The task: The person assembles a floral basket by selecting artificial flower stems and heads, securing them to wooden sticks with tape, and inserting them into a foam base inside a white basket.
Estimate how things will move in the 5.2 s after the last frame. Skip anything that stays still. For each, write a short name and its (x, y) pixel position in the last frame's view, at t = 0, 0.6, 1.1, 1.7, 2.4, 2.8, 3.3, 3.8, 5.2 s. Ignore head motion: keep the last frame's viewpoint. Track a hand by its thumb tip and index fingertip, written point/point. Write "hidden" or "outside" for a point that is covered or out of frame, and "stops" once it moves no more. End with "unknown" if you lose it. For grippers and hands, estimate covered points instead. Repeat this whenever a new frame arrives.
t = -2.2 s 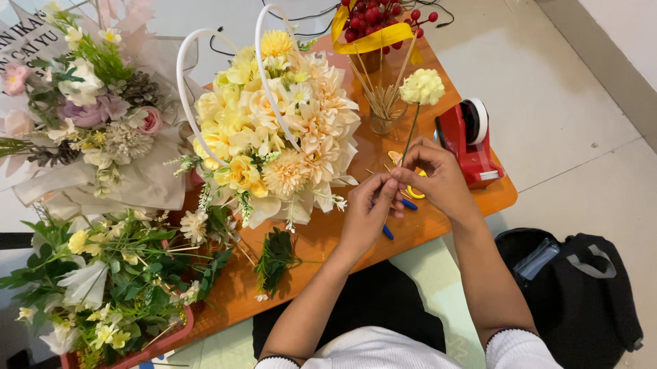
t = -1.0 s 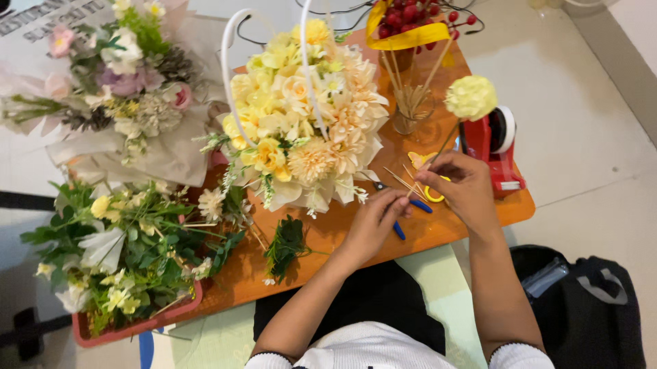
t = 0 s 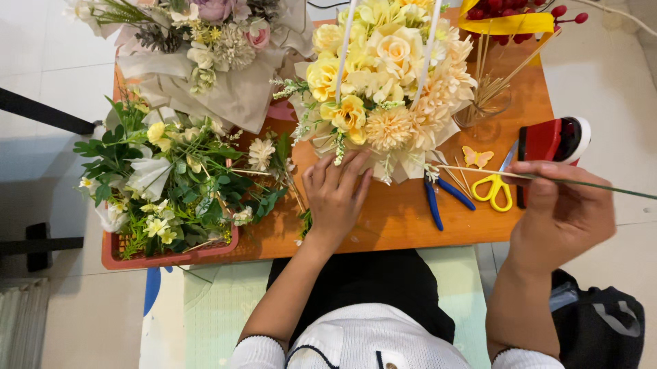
pale yellow carnation stem: (606, 189) (527, 204) (496, 207) (537, 229) (487, 204) (442, 204) (370, 157) (408, 121) (383, 130)
left hand: (368, 167)/(366, 153) (363, 166)/(367, 146) (371, 167)/(370, 165) (365, 167)/(367, 161) (359, 167)/(362, 159) (362, 172)/(357, 155) (351, 176)/(351, 161) (354, 170)/(348, 173) (352, 169)/(356, 160)
right hand: (547, 176)/(552, 175) (437, 159)/(446, 153) (418, 159)/(431, 154) (444, 164)/(453, 164) (396, 154)/(397, 150) (383, 149)/(377, 145) (368, 136)/(367, 134) (398, 128)/(403, 125) (387, 136)/(397, 135)

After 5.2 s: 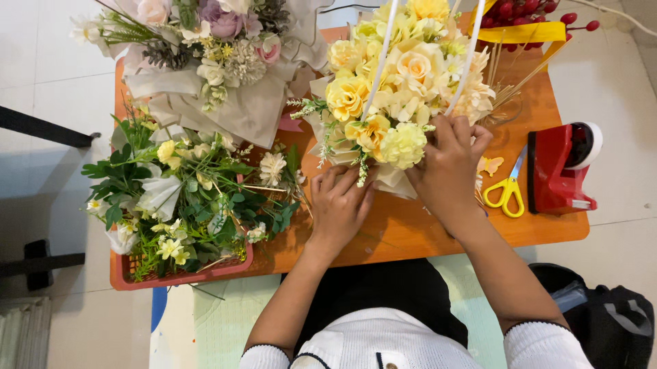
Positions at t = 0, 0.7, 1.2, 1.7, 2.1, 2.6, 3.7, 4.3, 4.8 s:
pale yellow carnation stem: (402, 146) (403, 145) (401, 141) (405, 141) (398, 140) (408, 145) (420, 144) (405, 143) (406, 147)
left hand: (372, 186)/(375, 176) (373, 184)/(373, 178) (376, 180)/(372, 181) (376, 180)/(374, 179) (379, 176)/(378, 170) (377, 158)/(381, 159) (386, 174)/(379, 183) (387, 180)/(374, 190) (388, 119)/(386, 102)
right hand: (407, 152)/(418, 151) (408, 151)/(419, 150) (406, 150)/(417, 156) (412, 152)/(420, 153) (411, 156)/(414, 148) (421, 157)/(430, 155) (410, 186)/(413, 172) (404, 155)/(412, 164) (402, 157)/(412, 164)

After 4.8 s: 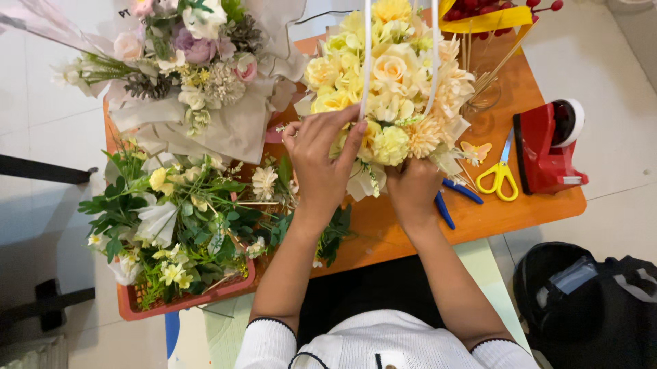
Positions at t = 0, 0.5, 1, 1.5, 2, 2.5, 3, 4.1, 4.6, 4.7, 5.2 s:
left hand: (364, 122)/(361, 106) (360, 122)/(357, 111) (361, 127)/(354, 116) (368, 125)/(364, 122) (362, 124)/(359, 120) (359, 130)/(358, 119) (358, 141)/(356, 125) (240, 193)/(245, 187) (107, 275)/(118, 266) (106, 275)/(118, 265) (39, 354)/(78, 312)
right hand: (390, 156)/(401, 161) (394, 160)/(400, 164) (391, 159)/(403, 168) (398, 175)/(407, 171) (431, 143)/(432, 130) (433, 157)/(432, 148) (452, 128)/(450, 116) (439, 164)/(439, 174) (332, 245)/(332, 241) (331, 258)/(331, 254) (279, 250)/(267, 248)

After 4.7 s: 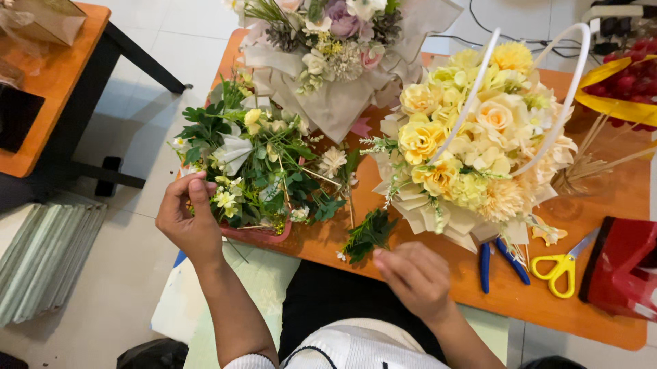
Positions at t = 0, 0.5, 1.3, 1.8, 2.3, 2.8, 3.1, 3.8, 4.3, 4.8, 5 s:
cream white daisy flower: (333, 161) (333, 161) (333, 161) (333, 161) (333, 161) (333, 161) (333, 161) (333, 161) (333, 161) (324, 180) (322, 176)
left hand: (192, 179)/(203, 176) (124, 215)/(158, 197) (104, 217)/(131, 208) (157, 202)/(164, 194) (211, 211)/(208, 201) (191, 200)/(174, 176) (236, 197)/(229, 183) (195, 177)/(196, 164) (226, 162)/(226, 154) (227, 158)/(228, 158) (219, 154)/(221, 150)
right hand: (376, 260)/(378, 256) (329, 230)/(321, 223) (288, 162)/(291, 153) (281, 170)/(276, 162) (259, 174)/(257, 171) (288, 173)/(284, 167) (290, 168)/(285, 162) (260, 197)/(253, 174) (237, 220)/(229, 200) (322, 152)/(314, 149) (322, 158)/(312, 157)

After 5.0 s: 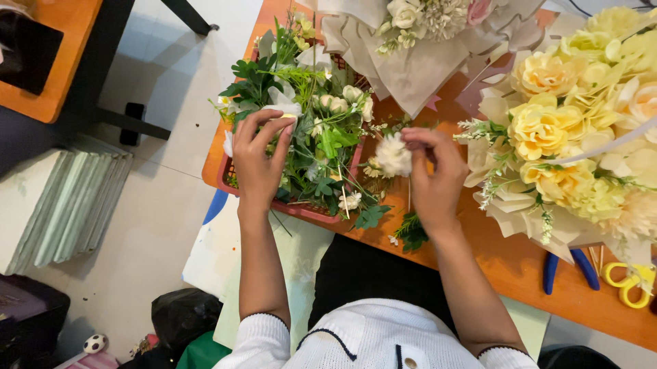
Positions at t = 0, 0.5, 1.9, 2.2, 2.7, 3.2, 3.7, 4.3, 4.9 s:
cream white daisy flower: (392, 156) (348, 136) (333, 149) (306, 134) (327, 133) stops
sprig with two peach-yellow blooms: (373, 170) (373, 170) (390, 168) (397, 146) (408, 157) (430, 141) (438, 149) (483, 160) outside
left hand: (289, 126)/(293, 122) (327, 161)/(330, 135) (322, 161)/(320, 134) (297, 155)/(289, 126) (371, 177)/(375, 156) (393, 178)/(399, 174) (399, 183)/(397, 183) (378, 179)/(380, 179) (445, 194)/(457, 187)
right hand: (414, 141)/(405, 140) (335, 214)/(333, 213) (393, 170)/(392, 167) (400, 162)/(397, 159) (410, 178)/(402, 185) (435, 177)/(447, 167) (404, 173)/(413, 167) (427, 175)/(435, 167) (545, 273)/(529, 258)

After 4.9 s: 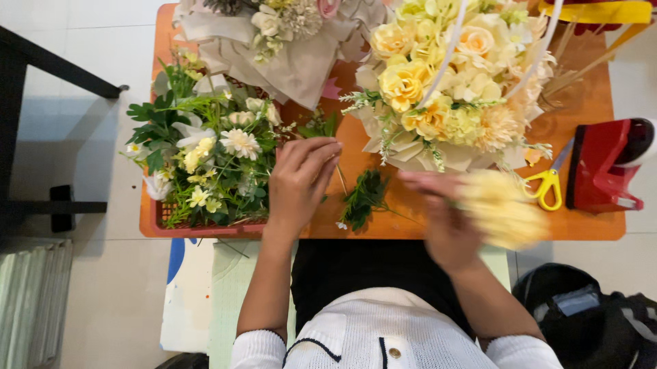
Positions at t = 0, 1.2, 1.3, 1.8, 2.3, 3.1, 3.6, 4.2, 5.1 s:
sprig with two peach-yellow blooms: (500, 209) (452, 162) (446, 160) (453, 148) (451, 144) (445, 147) (436, 144) (447, 142) (447, 142)
left hand: (337, 157)/(342, 148) (411, 159)/(413, 170) (410, 160)/(409, 170) (409, 159)/(408, 169) (410, 155)/(406, 166) (409, 152)/(410, 162) (409, 151)/(409, 161) (429, 172)/(433, 153) (417, 122)/(418, 112)
right hand: (423, 191)/(414, 185) (459, 156)/(454, 150) (458, 157)/(449, 151) (451, 152)/(457, 156) (461, 155)/(468, 167) (447, 154)/(460, 168) (447, 158)/(457, 167) (453, 156)/(460, 148) (568, 149)/(569, 150)

